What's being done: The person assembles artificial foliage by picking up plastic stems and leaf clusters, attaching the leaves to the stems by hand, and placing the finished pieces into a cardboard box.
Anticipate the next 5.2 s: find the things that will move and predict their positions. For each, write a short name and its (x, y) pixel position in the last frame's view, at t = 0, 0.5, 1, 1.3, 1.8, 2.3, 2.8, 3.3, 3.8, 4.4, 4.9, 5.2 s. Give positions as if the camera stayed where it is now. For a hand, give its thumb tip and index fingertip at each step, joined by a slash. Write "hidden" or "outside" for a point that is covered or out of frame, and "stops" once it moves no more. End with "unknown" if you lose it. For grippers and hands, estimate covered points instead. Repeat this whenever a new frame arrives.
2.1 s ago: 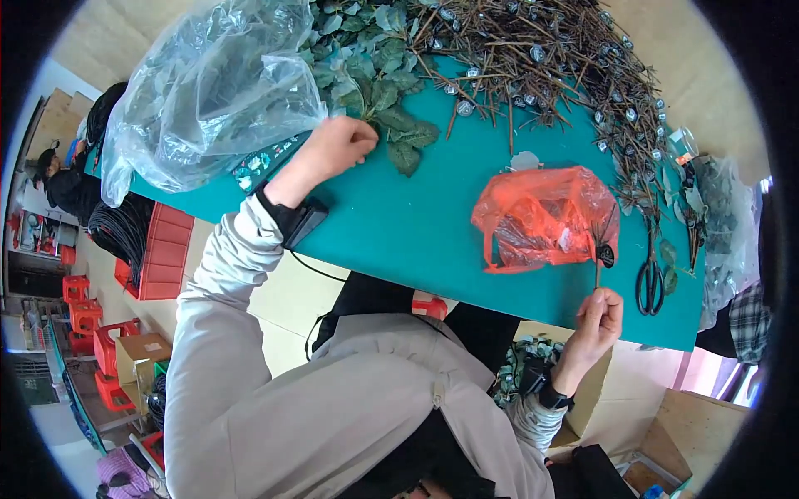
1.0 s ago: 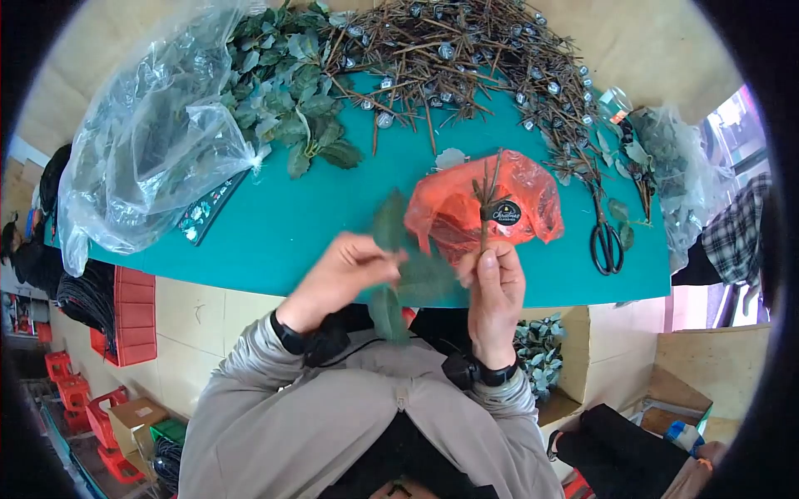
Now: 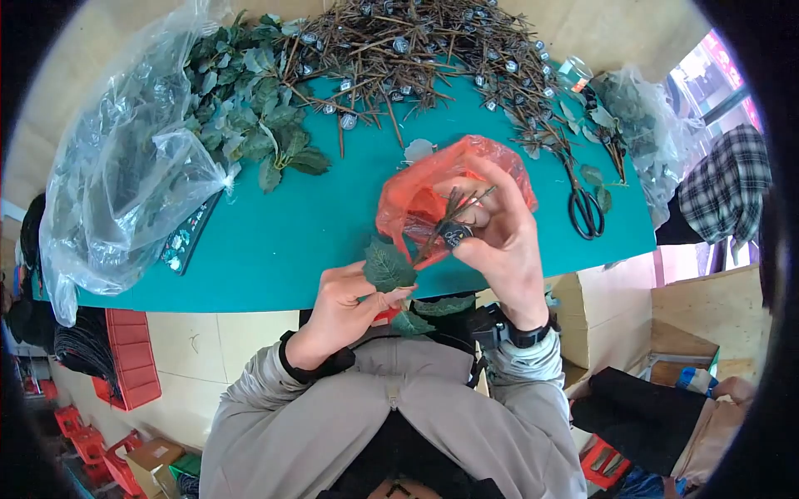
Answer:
brown plastic stem with round tag: (442, 227) (454, 227) (449, 225) (445, 230) (468, 269) (363, 259) (368, 258) (378, 258) (373, 262) (337, 254) (334, 258) (355, 247)
green three-leaf cluster: (406, 287) (411, 292) (407, 292) (408, 292) (341, 217) (350, 233) (358, 244) (366, 242) (367, 241) (326, 252) (321, 230) (329, 213)
left hand: (401, 295)/(405, 287) (403, 294)/(408, 290) (400, 292)/(405, 288) (402, 295)/(405, 289) (332, 225)/(334, 218) (346, 238)/(344, 226) (340, 253)/(321, 222) (346, 253)/(329, 226) (342, 247)/(344, 236) (311, 240)/(323, 241) (307, 241)/(306, 224) (286, 243)/(276, 212)
right hand: (456, 241)/(464, 167) (455, 223)/(461, 176) (465, 216)/(462, 195) (463, 215)/(460, 209) (489, 251)/(493, 246) (363, 257)/(367, 246) (361, 254)/(361, 245) (362, 253)/(369, 247) (361, 262)/(361, 250) (340, 272)/(328, 239) (355, 286)/(349, 267) (371, 271)/(369, 259)

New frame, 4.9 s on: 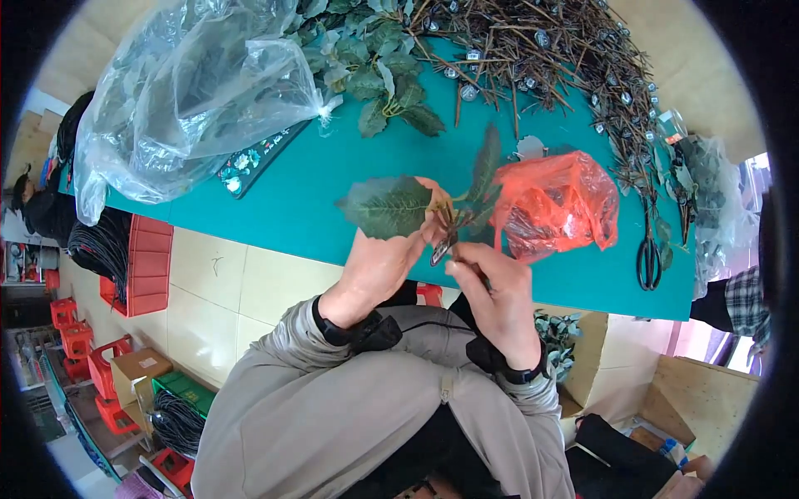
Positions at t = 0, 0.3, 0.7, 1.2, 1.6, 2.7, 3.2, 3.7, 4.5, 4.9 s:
brown plastic stem with round tag: (449, 235) (469, 229) (495, 227) (643, 302) (611, 386) hidden hidden hidden hidden hidden
green three-leaf cluster: (443, 200) (462, 186) (494, 183) (661, 277) (626, 377) hidden hidden hidden hidden hidden
brown plastic stem with round tag: hidden hidden hidden hidden hidden (647, 178) (690, 158) (687, 182) (583, 178) (410, 160)
green three-leaf cluster: hidden hidden hidden hidden hidden (381, 78) (382, 58) (389, 98) (387, 112) (399, 123)
left hand: (431, 208)/(432, 188) (412, 203)/(407, 165) (435, 213)/(431, 200) (361, 98)/(364, 97) (393, 107)/(386, 105) (348, 59)/(352, 54) (365, 55)/(366, 49) (352, 65)/(355, 60) (354, 96)/(358, 89) (368, 154)/(376, 150)
right hand: (457, 269)/(457, 247) (478, 259)/(480, 246) (480, 270)/(477, 266) (615, 315)/(610, 315) (602, 394)/(601, 393) (655, 199)/(656, 188) (684, 174)/(683, 176) (688, 192)/(679, 188) (590, 207)/(565, 208) (427, 176)/(413, 184)

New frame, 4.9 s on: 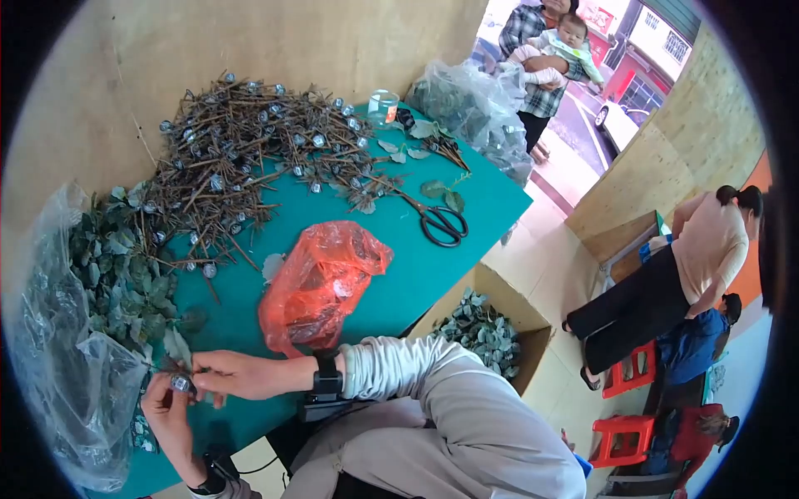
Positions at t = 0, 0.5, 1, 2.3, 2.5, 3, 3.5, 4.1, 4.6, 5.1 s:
brown plastic stem with round tag: (185, 377) (189, 324) (197, 323) (202, 297) (195, 306) (217, 336) (241, 349) (263, 357) (257, 356) (339, 326)
green three-leaf cluster: (175, 349) (180, 371) (204, 364) (153, 382) (158, 385) (232, 352) (268, 368) (276, 374) (263, 356) (212, 356)
left hand: (177, 382)/(179, 376) (164, 384)/(162, 375) (191, 370)/(198, 360) (153, 400)/(156, 389) (161, 408)/(163, 397) (250, 372)/(252, 358) (272, 386)/(277, 378) (285, 392)/(291, 383) (263, 376)/(264, 362) (222, 377)/(223, 367)
right hand: (197, 379)/(200, 386) (198, 330)/(195, 335) (198, 326)/(194, 336) (212, 301)/(208, 309) (206, 316)/(206, 320) (227, 357)/(226, 356) (257, 346)/(230, 306) (267, 354)/(250, 342) (265, 353)/(252, 339) (349, 319)/(343, 313)

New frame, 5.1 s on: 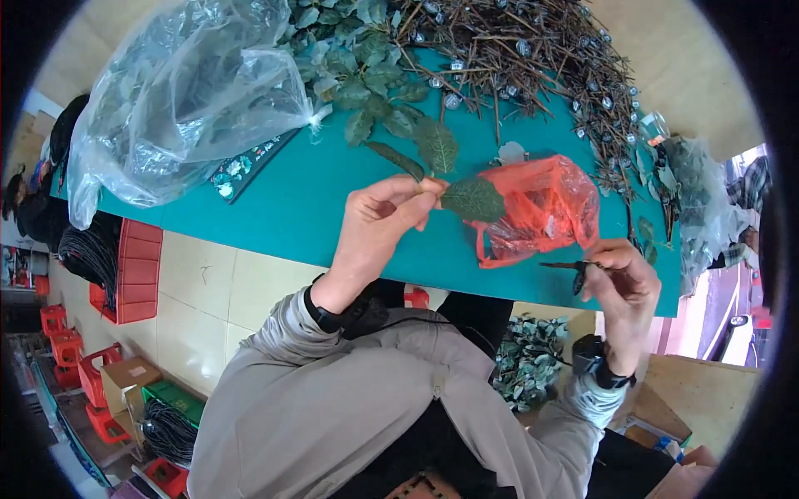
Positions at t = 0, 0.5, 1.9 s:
brown plastic stem with round tag: (579, 266) (570, 233) (551, 257)
green three-leaf cluster: (437, 172) (457, 209) (399, 212)
left hand: (424, 199)/(436, 191) (433, 216)/(428, 212) (418, 204)/(425, 189)
right hand: (592, 270)/(595, 261) (567, 231)/(574, 230) (560, 247)/(562, 242)

